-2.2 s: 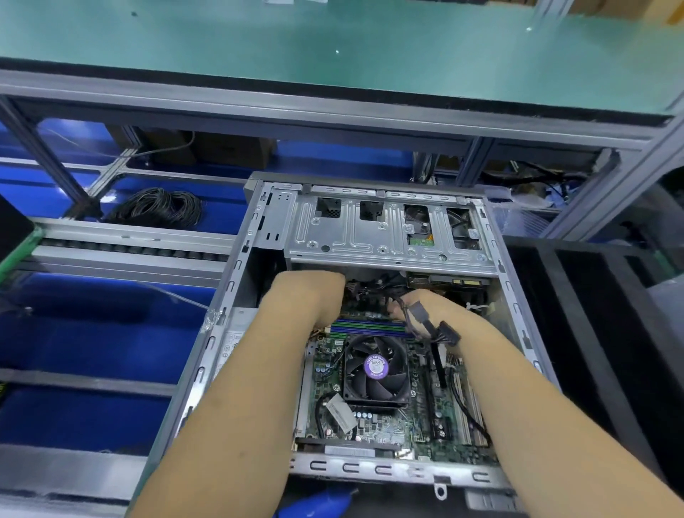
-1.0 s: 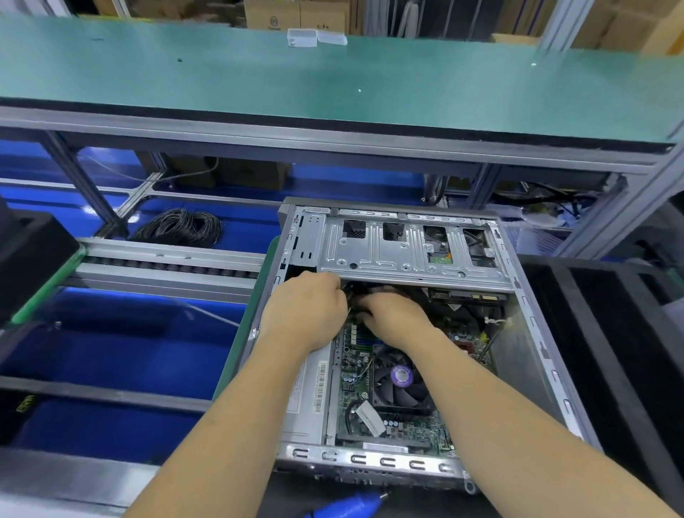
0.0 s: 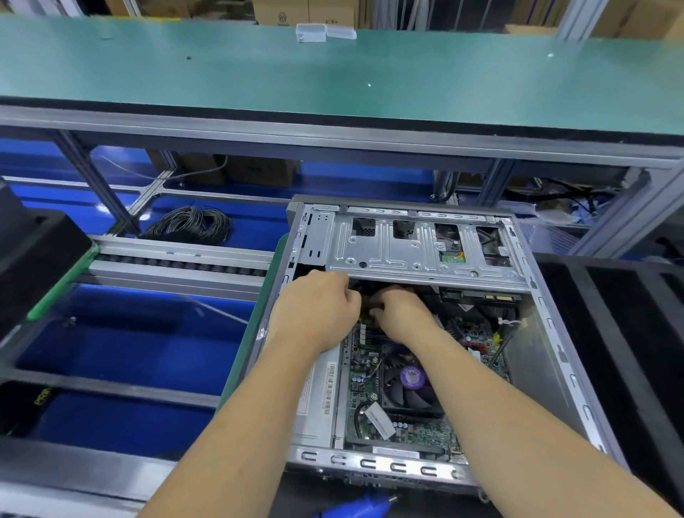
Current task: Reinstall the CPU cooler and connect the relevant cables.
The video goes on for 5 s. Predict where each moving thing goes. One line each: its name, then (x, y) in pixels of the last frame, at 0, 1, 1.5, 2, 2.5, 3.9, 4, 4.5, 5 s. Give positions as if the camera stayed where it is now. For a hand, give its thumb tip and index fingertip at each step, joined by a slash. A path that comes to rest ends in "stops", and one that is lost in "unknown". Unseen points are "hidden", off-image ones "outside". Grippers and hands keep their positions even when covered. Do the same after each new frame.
black power cable bundle: (369, 299) (373, 292) (409, 295) stops
left hand: (345, 286)/(337, 302) (344, 287)/(336, 304) (345, 286)/(336, 305) (344, 288)/(335, 305) (344, 287)/(333, 304) (425, 347)/(429, 334) (443, 383)/(457, 350) (440, 410)/(447, 352) (418, 418)/(444, 347)
right hand: (373, 312)/(372, 309) (389, 318)/(389, 324) (372, 407)/(365, 357) (368, 364)/(382, 364) (361, 332)/(371, 349) (430, 427)/(455, 448) (449, 435)/(457, 440) (461, 428)/(464, 428) (440, 439)/(454, 440)

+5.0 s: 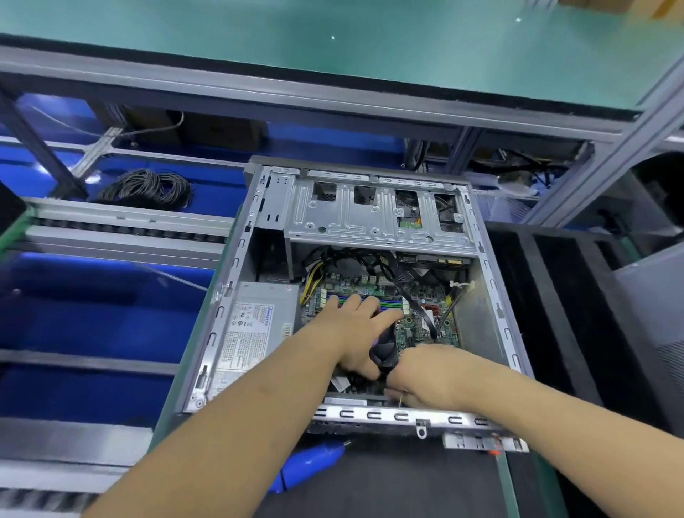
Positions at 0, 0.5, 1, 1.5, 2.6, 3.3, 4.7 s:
black cable with orange connector: (423, 318) (423, 318) (423, 318) (423, 318) (447, 358) (430, 327) (429, 331)
thin CPU fan cable with white plug: hidden hidden hidden (344, 360) (373, 363) stops
left hand: (372, 373)/(399, 309) (342, 296)/(367, 289) (341, 282)/(342, 281) (340, 280)/(336, 285) (375, 295)/(370, 290) (399, 378)/(405, 331) (393, 376)/(402, 325)
right hand: (390, 390)/(403, 390) (362, 370)/(383, 381) (334, 392)/(358, 400) (324, 369)/(367, 376) (455, 350)/(466, 355) (449, 388)/(448, 375) (458, 376)/(453, 383)

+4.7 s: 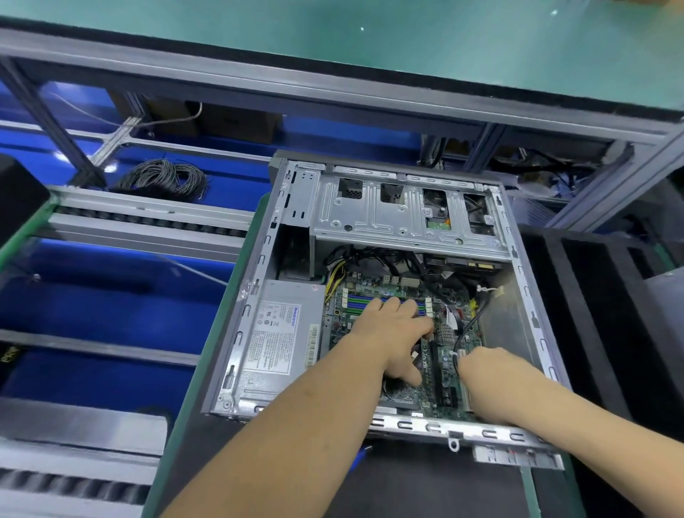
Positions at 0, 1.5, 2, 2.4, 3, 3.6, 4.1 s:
black cable with orange connector: (457, 336) hidden (435, 264) (455, 260) (423, 281) (468, 262) (421, 295)
left hand: (416, 380)/(426, 328) (462, 358)/(443, 331) (418, 270)/(410, 290) (429, 263)/(446, 269) (426, 323)/(443, 305) (429, 326)/(447, 291) (410, 273)/(406, 281)
right hand: (485, 384)/(480, 391) (436, 327)/(442, 312) (460, 327)/(470, 338) (470, 323)/(456, 315) (466, 322)/(451, 319) (455, 302)/(445, 300) (393, 282)/(389, 279)

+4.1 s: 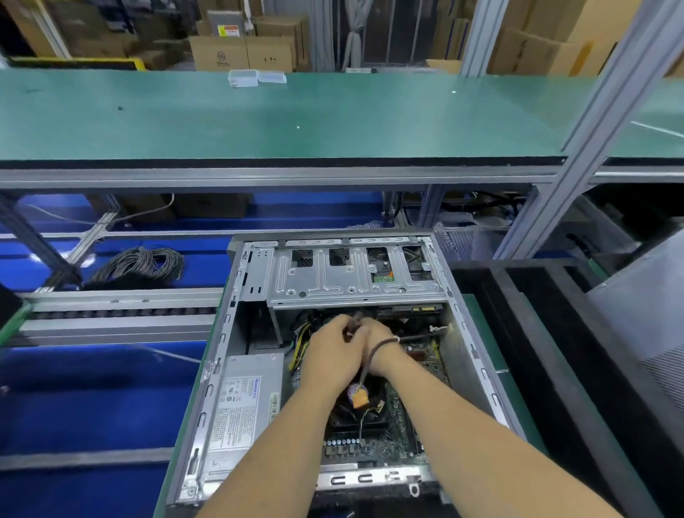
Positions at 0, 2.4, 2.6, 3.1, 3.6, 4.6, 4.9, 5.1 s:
black cable with orange connector: (379, 344) (402, 340) (403, 339) (404, 337) (408, 336) (403, 330) stops
left hand: (363, 326)/(361, 333) (380, 347)/(374, 347) (377, 350)/(374, 348) (379, 349)/(376, 347) (378, 351)/(377, 352) (357, 329)/(371, 281) stops
right hand: (355, 336)/(352, 333) (424, 344)/(422, 337) (422, 344)/(414, 343) (416, 352)/(418, 340) (429, 336)/(419, 329) (424, 340)/(424, 332) stops

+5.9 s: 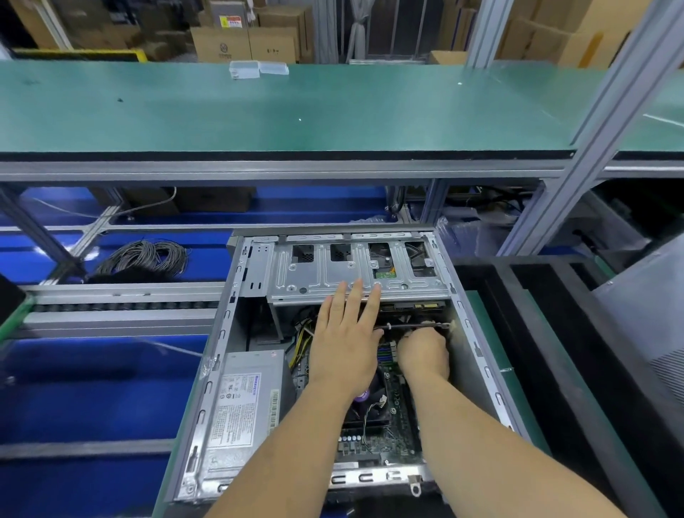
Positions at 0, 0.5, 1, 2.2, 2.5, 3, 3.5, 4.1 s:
black cable with orange connector: (406, 326) (406, 326) (406, 326) (406, 326) (406, 326) (406, 326) (411, 334) (383, 340)
left hand: (379, 323)/(372, 280) (383, 326)/(372, 280) (387, 327)/(374, 281) (391, 331)/(374, 281) (389, 335)/(373, 281) (392, 334)/(375, 281) (392, 334)/(373, 282) (317, 333)/(316, 299)
right hand: (407, 341)/(406, 348) (431, 348)/(425, 338) (430, 341)/(427, 338) (410, 339)/(407, 316) (420, 339)/(409, 313) (422, 338)/(408, 316) (412, 340)/(411, 328) (409, 346)/(410, 337)

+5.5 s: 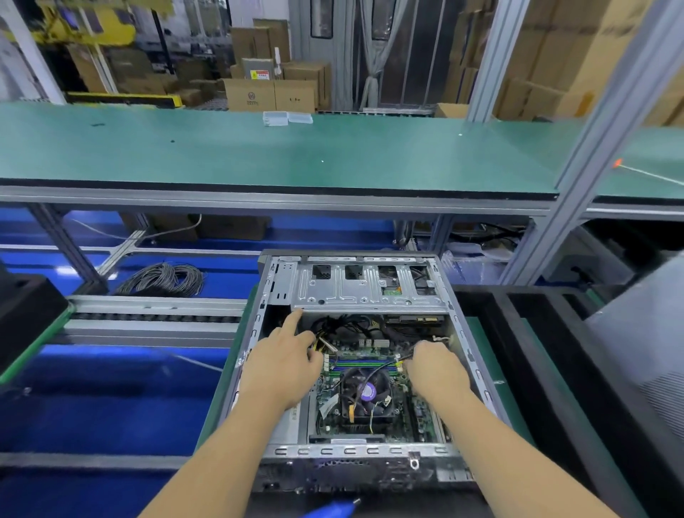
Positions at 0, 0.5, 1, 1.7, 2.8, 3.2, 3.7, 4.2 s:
black cable with orange connector: (387, 363) hidden hidden (401, 322) stops
black power cable bundle: (358, 325) (358, 325) (358, 325) (339, 323) (340, 322) (344, 319) (333, 324) (344, 324)
left hand: (313, 345)/(313, 347) (313, 343)/(312, 331) (312, 345)/(310, 336) stops
right hand: (416, 368)/(419, 368) (397, 343)/(407, 344) (399, 353)/(391, 349) (314, 358)/(306, 361) (311, 357)/(312, 359) (321, 352)/(317, 353) (338, 341)/(328, 345) (362, 344)/(362, 349)

